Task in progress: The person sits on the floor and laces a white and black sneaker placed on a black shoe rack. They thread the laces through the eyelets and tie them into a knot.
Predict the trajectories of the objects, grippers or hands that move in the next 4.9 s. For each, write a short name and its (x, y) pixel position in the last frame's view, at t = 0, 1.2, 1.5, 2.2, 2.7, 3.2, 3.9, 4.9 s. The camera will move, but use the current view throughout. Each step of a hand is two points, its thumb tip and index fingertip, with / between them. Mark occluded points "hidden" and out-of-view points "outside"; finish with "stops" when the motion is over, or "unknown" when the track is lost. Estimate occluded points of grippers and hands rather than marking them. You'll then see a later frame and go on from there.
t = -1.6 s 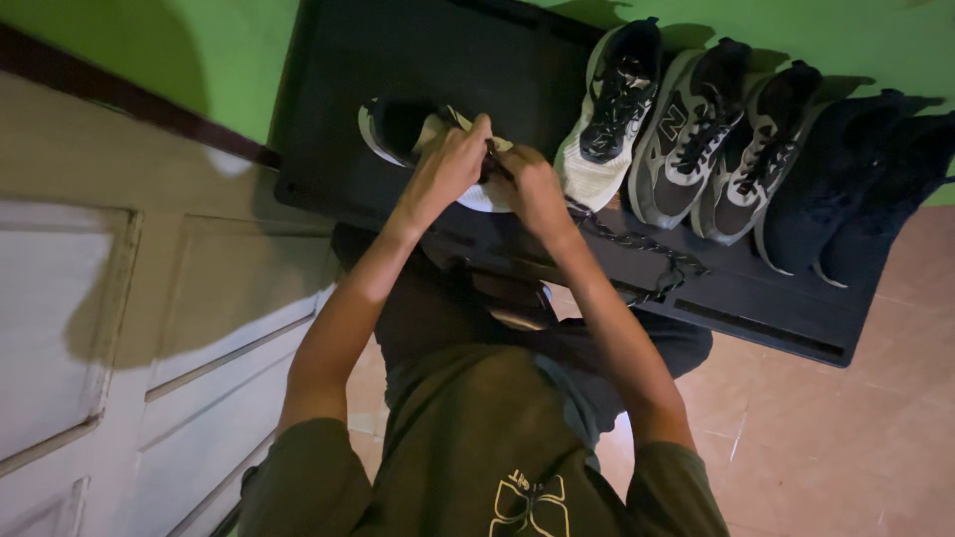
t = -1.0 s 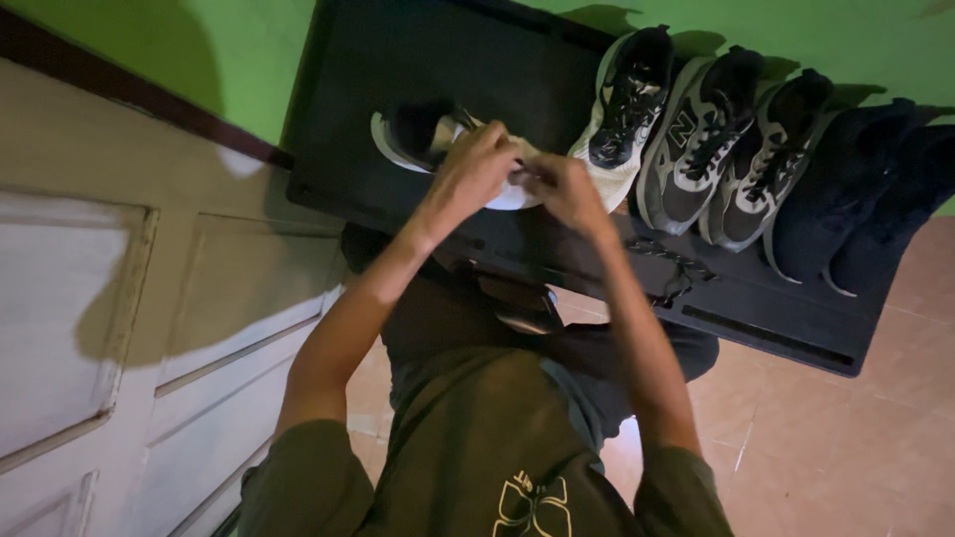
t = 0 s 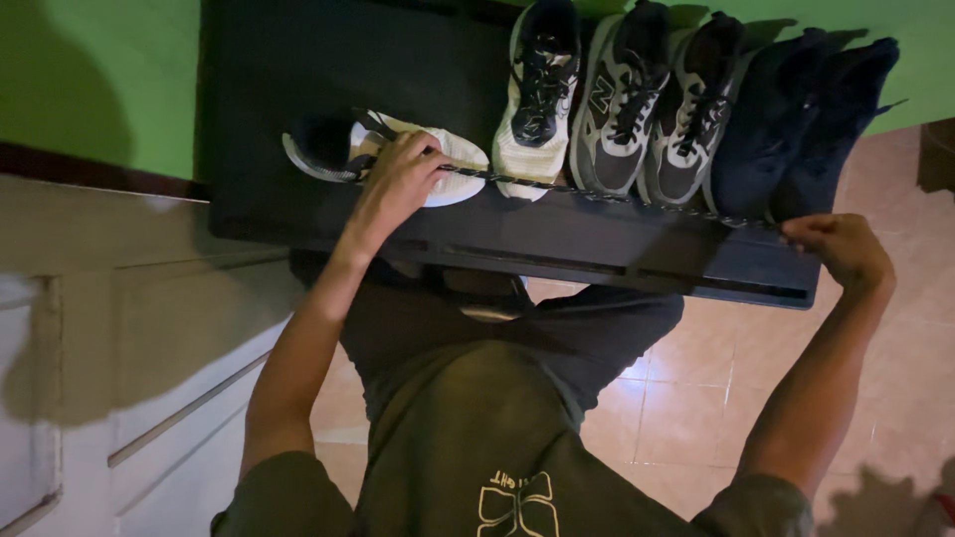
white and black sneaker: (388, 155) (385, 160) (376, 165) (364, 173) (364, 173) (364, 173) (364, 173) (383, 161)
black speckled shoelace: (615, 200) (628, 176) (609, 151) (563, 151) (586, 158) (517, 171) (514, 189) (560, 149)
left hand: (442, 179)/(447, 162) (394, 202)/(400, 183) (413, 198)/(404, 185) (427, 177)/(430, 158) (457, 182)/(459, 165) (406, 103)/(417, 103) (435, 10)/(432, 19) (416, 190)/(415, 170)
right hand: (790, 229)/(786, 229) (836, 167)/(832, 167) (808, 125)/(804, 125) (784, 114)/(778, 113) (816, 104)/(801, 107) (699, 144)/(701, 130) (663, 202)/(662, 217) (822, 108)/(807, 106)

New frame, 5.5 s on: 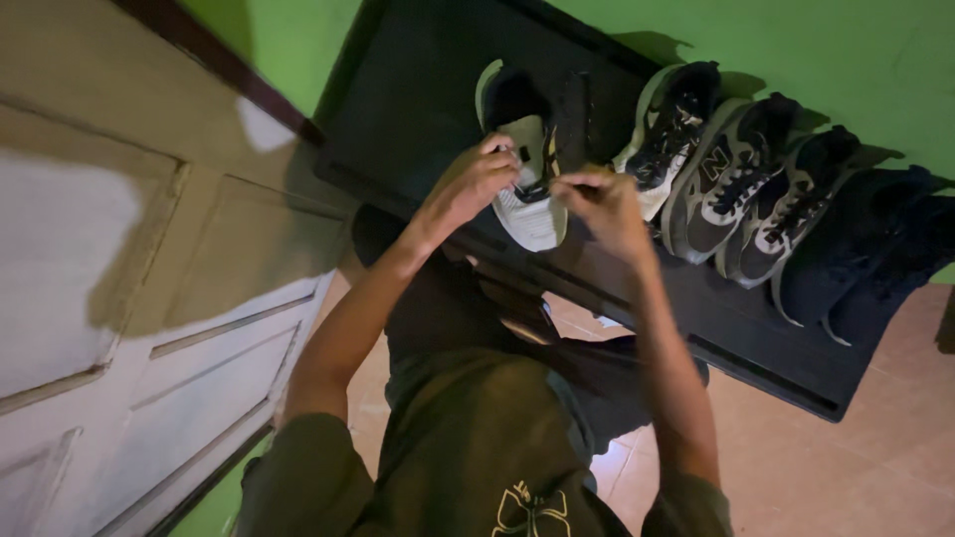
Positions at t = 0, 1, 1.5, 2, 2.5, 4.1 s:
black speckled shoelace: (575, 176) (575, 158) (573, 158) (573, 155) (574, 153) (545, 175)
left hand: (509, 177)/(519, 177) (505, 184)/(513, 183) (509, 178)/(521, 178) (504, 179)/(519, 177) (503, 184)/(508, 183) (489, 173)/(491, 173)
right hand: (570, 188)/(564, 183) (529, 192)/(531, 180) (527, 188)/(531, 177) (523, 187)/(533, 176) (528, 188)/(528, 177) (506, 219)/(568, 188)

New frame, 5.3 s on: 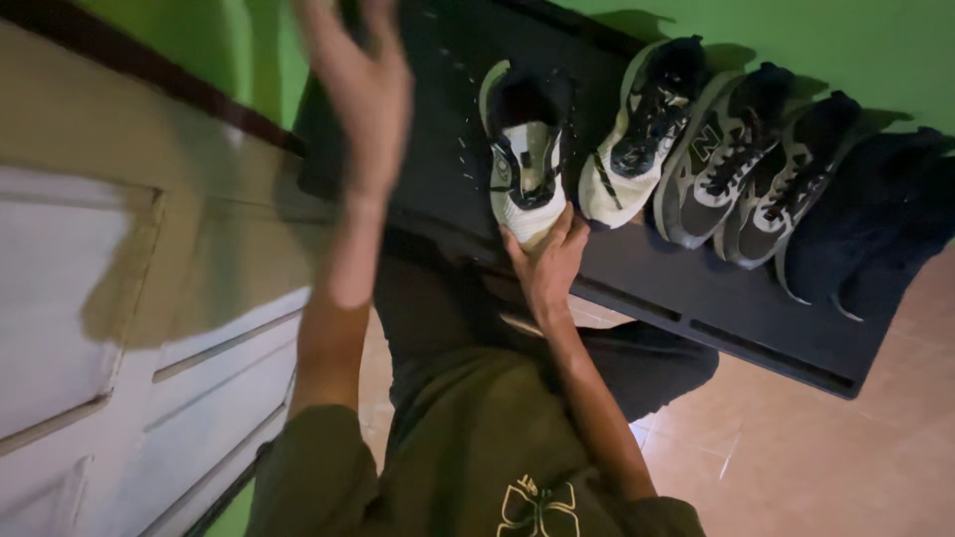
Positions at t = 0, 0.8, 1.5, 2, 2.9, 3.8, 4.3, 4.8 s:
black speckled shoelace: (475, 172) (482, 183) (446, 176) (446, 176) (446, 176) (446, 176) (446, 176) (533, 202)
left hand: (377, 5)/outside (455, 171)/(449, 172) (537, 189)/(535, 169) (548, 182)/(542, 178) (548, 176)/(546, 175) (548, 172)/(546, 169) (537, 172)/(535, 171) (538, 168)/(538, 158)
right hand: (506, 230)/(573, 201) (506, 234)/(576, 202) (507, 234)/(578, 203) (507, 229)/(577, 200) (622, 195)/(625, 195) (637, 170)/(642, 164) (594, 220)/(596, 203) (535, 222)/(534, 198)

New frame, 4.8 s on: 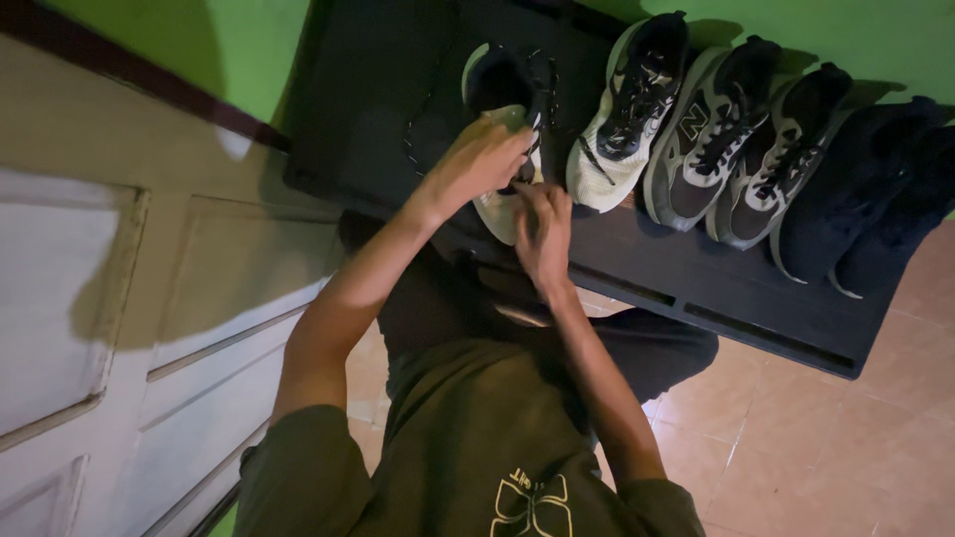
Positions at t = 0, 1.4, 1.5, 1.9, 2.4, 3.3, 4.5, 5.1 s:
black speckled shoelace: (515, 185) (521, 179) (520, 180) (517, 179) (522, 179) (523, 180) (500, 202) (515, 232)
left hand: (523, 155)/(523, 145) (504, 177)/(534, 142) (509, 177)/(531, 142) (514, 174)/(537, 146) (518, 165)/(544, 136) (517, 173)/(542, 143) (519, 160)/(534, 143) (533, 166)/(529, 157)
right hand: (522, 208)/(520, 184) (507, 192)/(515, 187) (506, 195)/(511, 191) (507, 191)/(520, 187) (511, 193)/(519, 183) (504, 208)/(513, 201) (571, 202)/(558, 208) (526, 275)/(533, 287)

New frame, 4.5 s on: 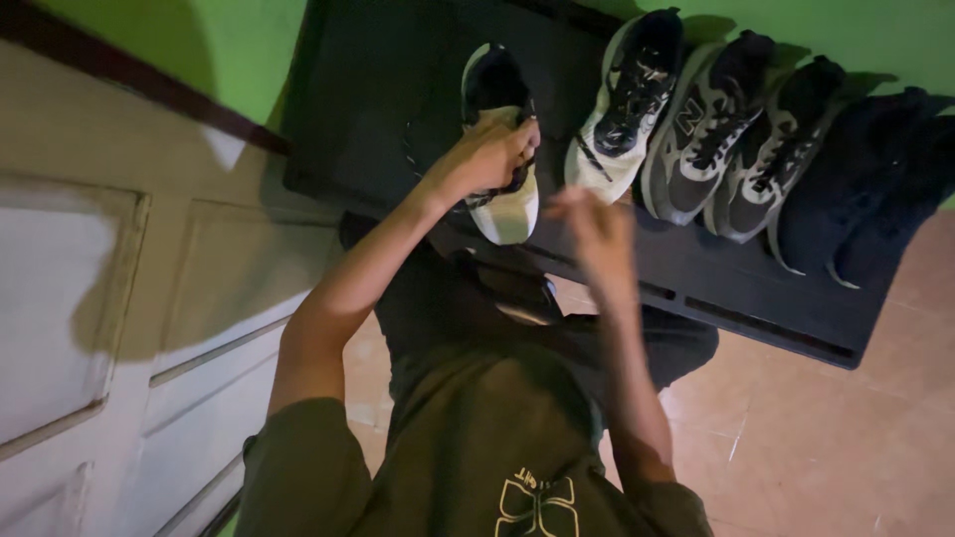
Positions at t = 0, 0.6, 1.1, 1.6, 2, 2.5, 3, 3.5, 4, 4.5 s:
white and black sneaker: (500, 143) (501, 142) (516, 140) (520, 129) stops
black speckled shoelace: (500, 194) (517, 223) (577, 230) (560, 216) (536, 175) (485, 174) (507, 162) (513, 167) (530, 171) (530, 170)
left hand: (518, 155)/(533, 137) (533, 160)/(528, 151) (534, 149)/(531, 148) (566, 266)/(607, 177) (527, 189)/(535, 162) (497, 94)/(510, 81) (522, 150)/(522, 147) (531, 178)/(532, 160) (524, 165)/(527, 160) (528, 156)/(538, 156)
right hand: (571, 195)/(558, 202) (527, 267)/(534, 280) (720, 309)/(708, 306) (580, 159)/(560, 161) (575, 154)/(554, 164) (429, 205)/(436, 232) (531, 158)/(555, 127) (533, 180)/(532, 165) (542, 166)/(560, 146) (546, 167)/(557, 146)

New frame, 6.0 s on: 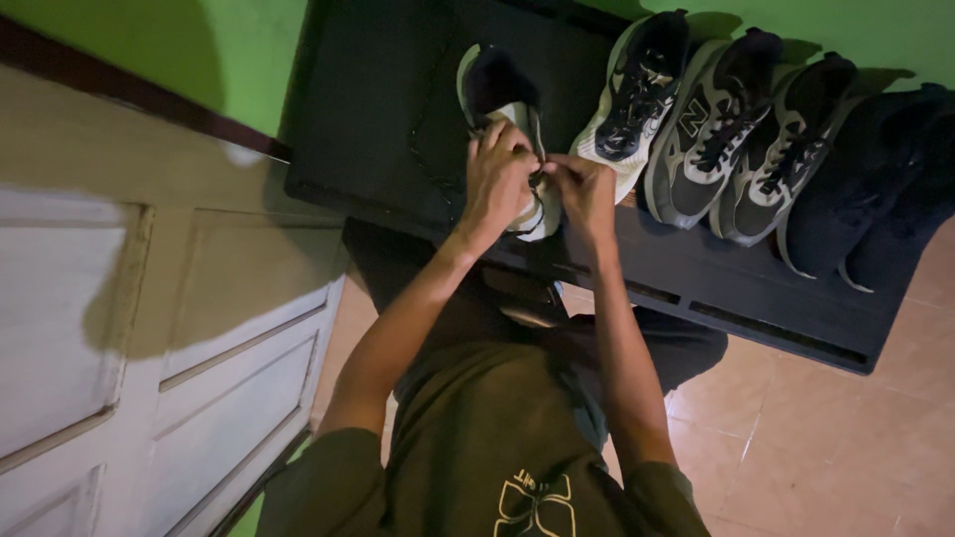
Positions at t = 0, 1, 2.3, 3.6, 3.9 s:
left hand: (537, 163)/(537, 163) (524, 178)/(533, 170) (529, 176)/(535, 165) (520, 177)/(529, 166) (530, 177)/(531, 168)
right hand: (551, 167)/(548, 161) (544, 177)/(547, 171) (544, 171)/(546, 164) (532, 184)/(547, 170) (543, 180)/(548, 173)

